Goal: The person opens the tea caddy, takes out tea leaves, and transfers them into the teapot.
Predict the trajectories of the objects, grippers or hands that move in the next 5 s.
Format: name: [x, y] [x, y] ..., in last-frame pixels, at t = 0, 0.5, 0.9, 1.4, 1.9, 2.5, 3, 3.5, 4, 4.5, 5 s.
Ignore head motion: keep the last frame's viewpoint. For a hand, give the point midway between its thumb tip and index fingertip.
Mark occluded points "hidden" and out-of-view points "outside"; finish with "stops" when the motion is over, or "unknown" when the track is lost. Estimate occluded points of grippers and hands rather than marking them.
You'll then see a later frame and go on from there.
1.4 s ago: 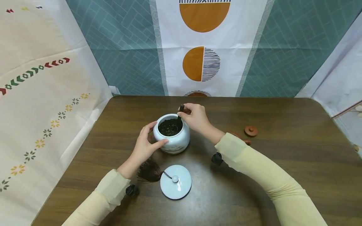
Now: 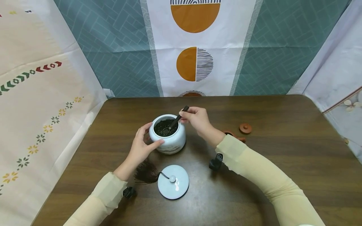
dark-handled metal tea scoop: [176, 120] [178, 120] [179, 119] [182, 118] [190, 115] [216, 111] [237, 116] [250, 124] [250, 126] [246, 126] [244, 126]
right hand: [178, 113] [183, 112] [185, 111] [187, 110] [198, 106] [226, 103] [249, 110] [259, 118] [258, 119] [252, 118] [248, 118]

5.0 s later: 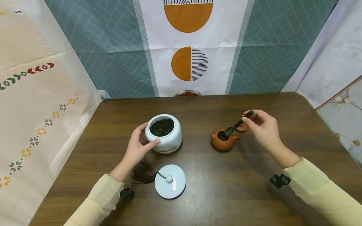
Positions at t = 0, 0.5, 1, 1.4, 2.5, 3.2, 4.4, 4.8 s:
dark-handled metal tea scoop: [239, 124] [244, 122] [239, 119] [227, 111] [177, 113] [172, 117] [174, 121] [177, 118]
right hand: [243, 116] [250, 114] [248, 112] [236, 104] [182, 103] [168, 117] [178, 113] [182, 110]

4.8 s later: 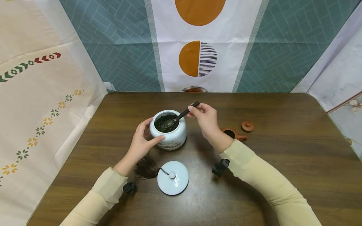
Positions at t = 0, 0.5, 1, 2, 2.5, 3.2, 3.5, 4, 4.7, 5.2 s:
dark-handled metal tea scoop: [182, 115] [194, 112] [228, 113] [253, 126] [247, 125] [262, 122] [274, 127] [274, 143] [268, 156] [265, 157]
right hand: [188, 107] [203, 102] [239, 106] [261, 119] [253, 119] [272, 115] [285, 121] [288, 140] [276, 148] [272, 147]

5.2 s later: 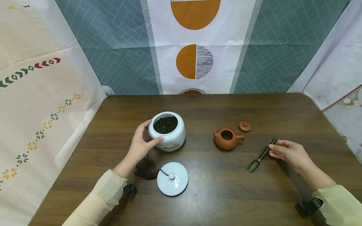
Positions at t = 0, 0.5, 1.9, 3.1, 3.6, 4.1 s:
right hand: [269, 146] [267, 146] [272, 128] [247, 117] [245, 121] [243, 124]

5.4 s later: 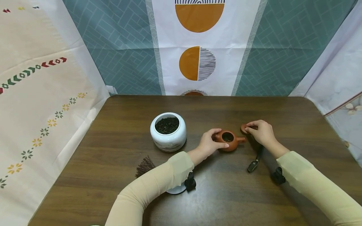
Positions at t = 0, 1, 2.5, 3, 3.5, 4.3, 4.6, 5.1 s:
small brown clay teapot lid: [246, 129] [244, 127] [227, 136] stops
left hand: [224, 137] [222, 137] [222, 137] [222, 137] [221, 137] [213, 137] [207, 141] [185, 160]
right hand: [245, 128] [242, 127] [226, 136] [226, 136] [226, 136] [226, 126] [222, 119] [202, 119]

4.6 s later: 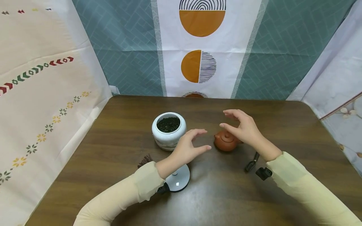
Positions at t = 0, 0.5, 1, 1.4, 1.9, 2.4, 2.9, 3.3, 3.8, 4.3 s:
pale blue caddy lid with tassel: [176, 177] [176, 177] [176, 177] [176, 177] [175, 166] [175, 167] [176, 168] [174, 165] [172, 166] [163, 156]
left hand: [207, 139] [185, 157] [176, 165] [173, 170] [175, 173] [176, 173] [175, 174] [174, 171] [172, 171] [163, 166]
right hand: [221, 119] [202, 118] [182, 123] [177, 124] stops

